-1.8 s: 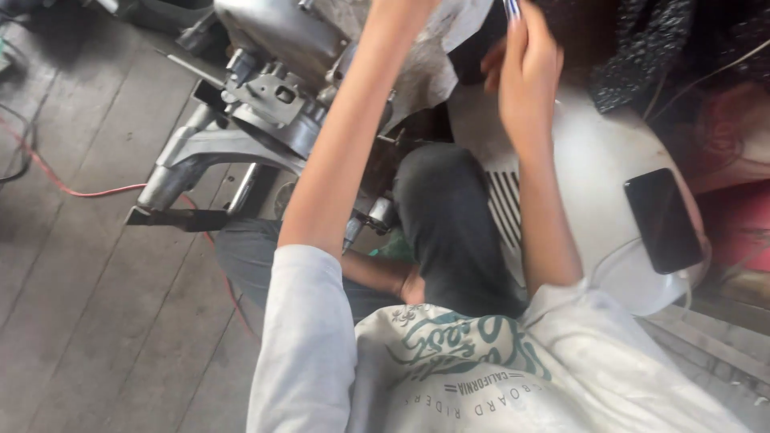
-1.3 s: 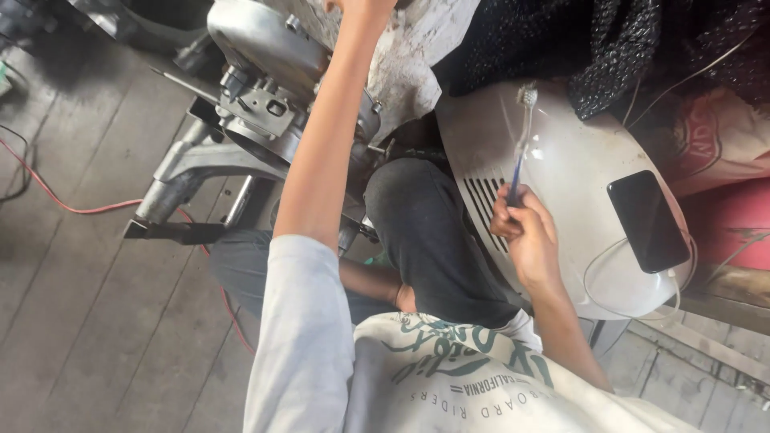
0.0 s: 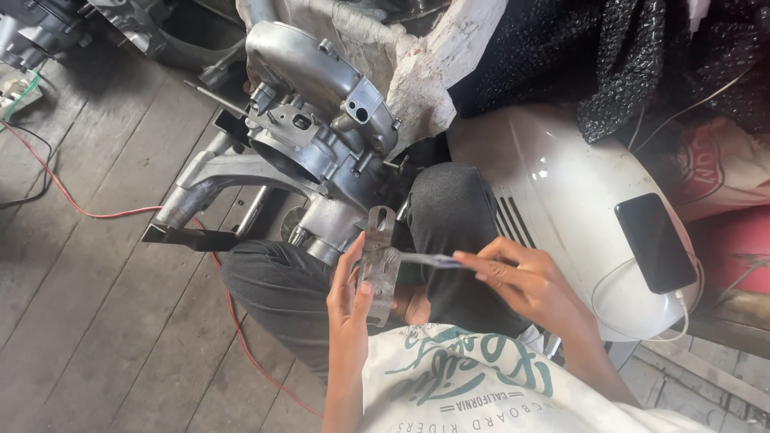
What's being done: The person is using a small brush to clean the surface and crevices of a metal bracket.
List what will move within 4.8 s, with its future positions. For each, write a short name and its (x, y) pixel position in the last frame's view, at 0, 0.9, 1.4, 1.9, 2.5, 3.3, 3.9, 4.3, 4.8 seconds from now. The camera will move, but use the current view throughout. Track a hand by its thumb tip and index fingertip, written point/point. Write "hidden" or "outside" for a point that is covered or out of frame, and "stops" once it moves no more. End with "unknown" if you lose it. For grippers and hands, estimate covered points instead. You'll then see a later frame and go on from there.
blue and clear toothbrush: (443, 261) (448, 240) (429, 267) (431, 254) (421, 274) (428, 254) (411, 274) (410, 258) (415, 269)
slotted metal bracket: (379, 265) (380, 258) (368, 259) (362, 259) (361, 266) (367, 266) (362, 265) (363, 264) (370, 269)
left hand: (372, 282)/(362, 236) (370, 274)/(366, 227) (362, 271)/(353, 230) (349, 271)/(346, 232) (353, 275)/(347, 236) (353, 272)/(354, 234) (343, 271)/(350, 237) (347, 276)/(351, 240) (352, 274)/(356, 240)
right hand: (479, 279)/(454, 259) (492, 260)/(464, 240) (472, 266)/(441, 264) (465, 261)/(443, 261) (457, 271)/(438, 269) (459, 268)/(441, 262) (449, 275)/(428, 271) (455, 271)/(426, 260) (446, 271)/(431, 270)

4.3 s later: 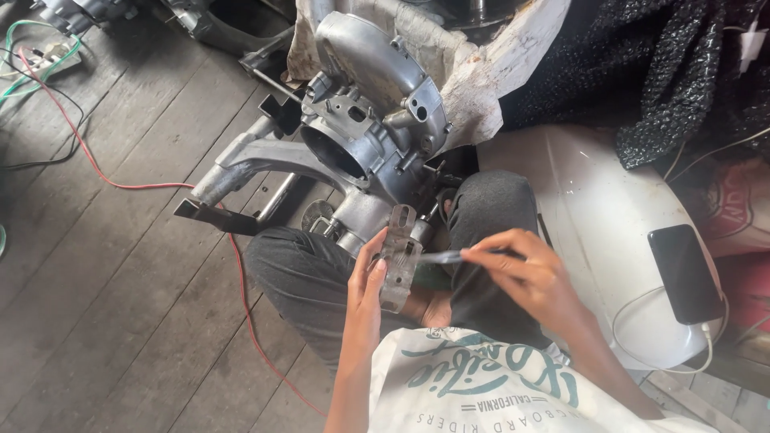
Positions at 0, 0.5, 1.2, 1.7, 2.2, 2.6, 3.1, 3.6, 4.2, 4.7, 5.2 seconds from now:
blue and clear toothbrush: (449, 256) (454, 268) (464, 260) (448, 280) (449, 250) (451, 249) (440, 277) (456, 266) (447, 282) (444, 275) (460, 254)
right hand: (491, 275)/(466, 260) (484, 273)/(470, 270) (493, 267)/(479, 263) (482, 275)/(468, 275) (478, 263)/(463, 258) (478, 266)/(466, 259) (476, 283)/(456, 269) (489, 276)/(474, 262) (481, 284)/(463, 273) (477, 279)/(459, 266) (489, 264)/(474, 253)

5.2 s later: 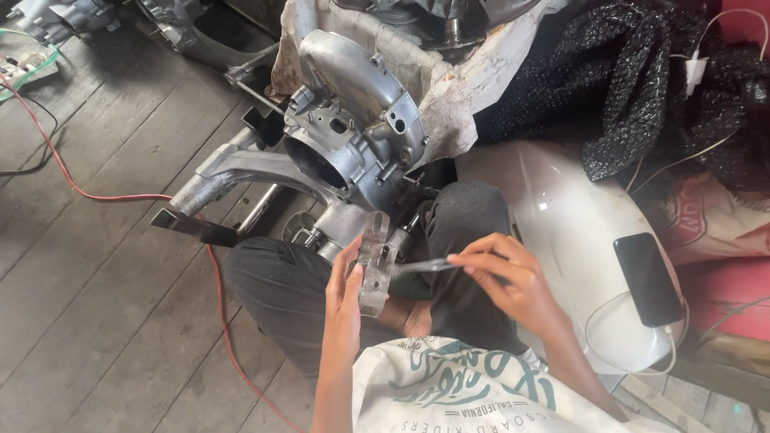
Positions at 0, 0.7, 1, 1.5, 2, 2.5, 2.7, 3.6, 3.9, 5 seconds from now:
blue and clear toothbrush: (437, 265) (449, 260) (442, 277) (445, 265) (429, 292) (432, 290) (446, 277) (440, 255) (428, 286) (446, 271)
slotted metal bracket: (377, 263) (386, 265) (390, 264) (390, 265) (388, 266) (392, 268) (395, 268) (393, 268) (386, 265) (379, 268)
left hand: (360, 269)/(363, 238) (376, 266)/(378, 238) (379, 266)/(381, 237) (376, 268)/(381, 240) (372, 268)/(377, 240) (379, 272)/(384, 243) (379, 271)/(385, 243) (377, 269)/(385, 241) (370, 267)/(374, 240) (367, 277)/(367, 240)
right hand: (465, 274)/(450, 263) (465, 269)/(458, 265) (458, 273)/(455, 269) (457, 266)/(459, 265) (439, 284)/(446, 281) (443, 285)/(452, 277) (454, 273)/(464, 268) (449, 257)/(459, 249) (434, 281)/(442, 273) (450, 272)/(464, 263)

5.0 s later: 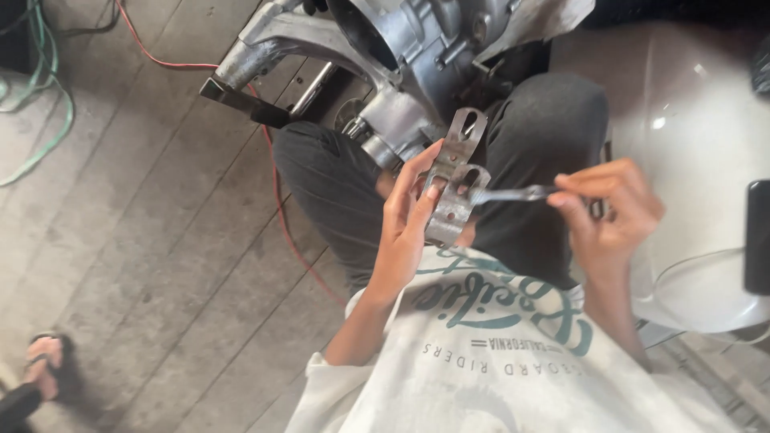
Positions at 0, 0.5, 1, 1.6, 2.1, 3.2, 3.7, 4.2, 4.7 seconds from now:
blue and clear toothbrush: (534, 192) (540, 184) (532, 182) (527, 199) (541, 184) (518, 211) (506, 224) (497, 237) (512, 231)
slotted metal bracket: (454, 180) (459, 181) (445, 183) (457, 186) (466, 179) (455, 195) (451, 191) (471, 192) (478, 194)
left hand: (437, 190)/(442, 145) (440, 190)/(446, 147) (430, 189)/(438, 149) (440, 186)/(455, 151) (434, 178)/(460, 146) (434, 192)/(457, 156) (428, 185)/(452, 152) (445, 191)/(472, 161) (453, 191)/(476, 158)
right hand: (539, 194)/(559, 185) (545, 185)/(567, 180) (539, 183)/(555, 173) (530, 202)/(549, 190) (541, 186)/(566, 180) (527, 207)/(540, 191) (518, 222)/(526, 209) (512, 236)/(521, 228) (526, 228)/(538, 222)

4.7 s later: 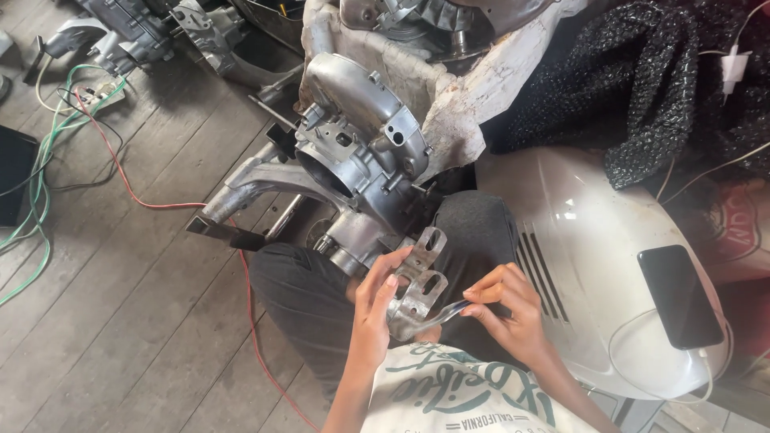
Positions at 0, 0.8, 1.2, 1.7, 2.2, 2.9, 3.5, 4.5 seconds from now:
blue and clear toothbrush: (451, 310) (455, 291) (460, 281) (438, 310) (455, 283) (462, 277) (454, 299) (446, 306)
slotted metal bracket: (416, 281) (402, 284) (402, 286) (400, 285) (398, 284) (402, 281) (398, 278) (396, 277)
left hand: (395, 280)/(412, 252) (381, 285)/(397, 256) (380, 287)/(395, 257) (378, 285)/(393, 256) (378, 286)/(392, 256) (380, 279)/(394, 252) (379, 279)/(392, 249) (378, 276)/(388, 249)
right hand: (462, 307)/(470, 300) (464, 296)/(472, 288) (466, 291)/(475, 283) (451, 309)/(459, 301) (463, 291)/(471, 283) (466, 283)/(473, 278) (463, 292)/(473, 284) (452, 300)/(464, 292)

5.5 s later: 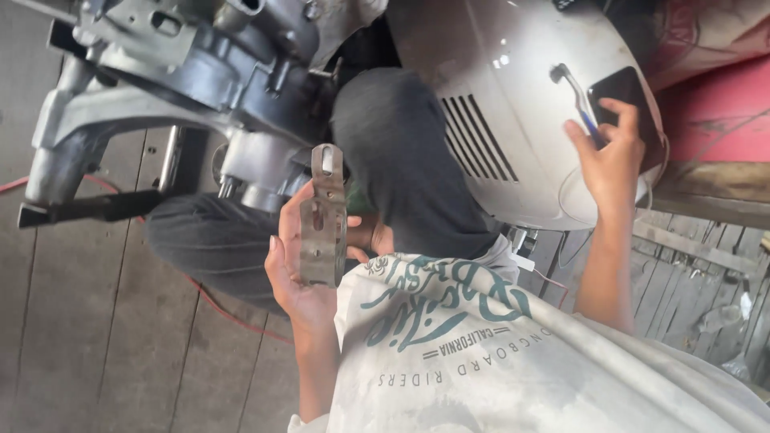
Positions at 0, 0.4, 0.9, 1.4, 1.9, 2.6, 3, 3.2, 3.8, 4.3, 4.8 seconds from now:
blue and clear toothbrush: (582, 109) (579, 122) (459, 138) (474, 156) (547, 132) (438, 229) (465, 191) (440, 237) (468, 186) (478, 198) (475, 169)
slotted metal bracket: (324, 220) (336, 220) (324, 213) (335, 225) (380, 220) (404, 225) (391, 225) (387, 225) (372, 227) (373, 238) (378, 235)
left hand: (275, 241)/(312, 185) (294, 240)/(321, 183) (344, 258)/(298, 183) (374, 282)/(306, 196) (413, 275)/(353, 187) (440, 296)/(381, 197) (439, 284)/(369, 192) (432, 279)/(364, 192) (422, 279)/(346, 197) (417, 287)/(355, 207) (424, 295)/(362, 203)
right hand: (568, 130)/(605, 104) (579, 137)/(621, 116) (478, 138)/(465, 138) (492, 145)/(483, 124) (549, 128)/(599, 115) (436, 178)/(440, 163) (476, 153)/(481, 145) (452, 185)/(457, 180) (494, 130)/(504, 125) (507, 149)/(521, 146) (516, 126)/(526, 123)

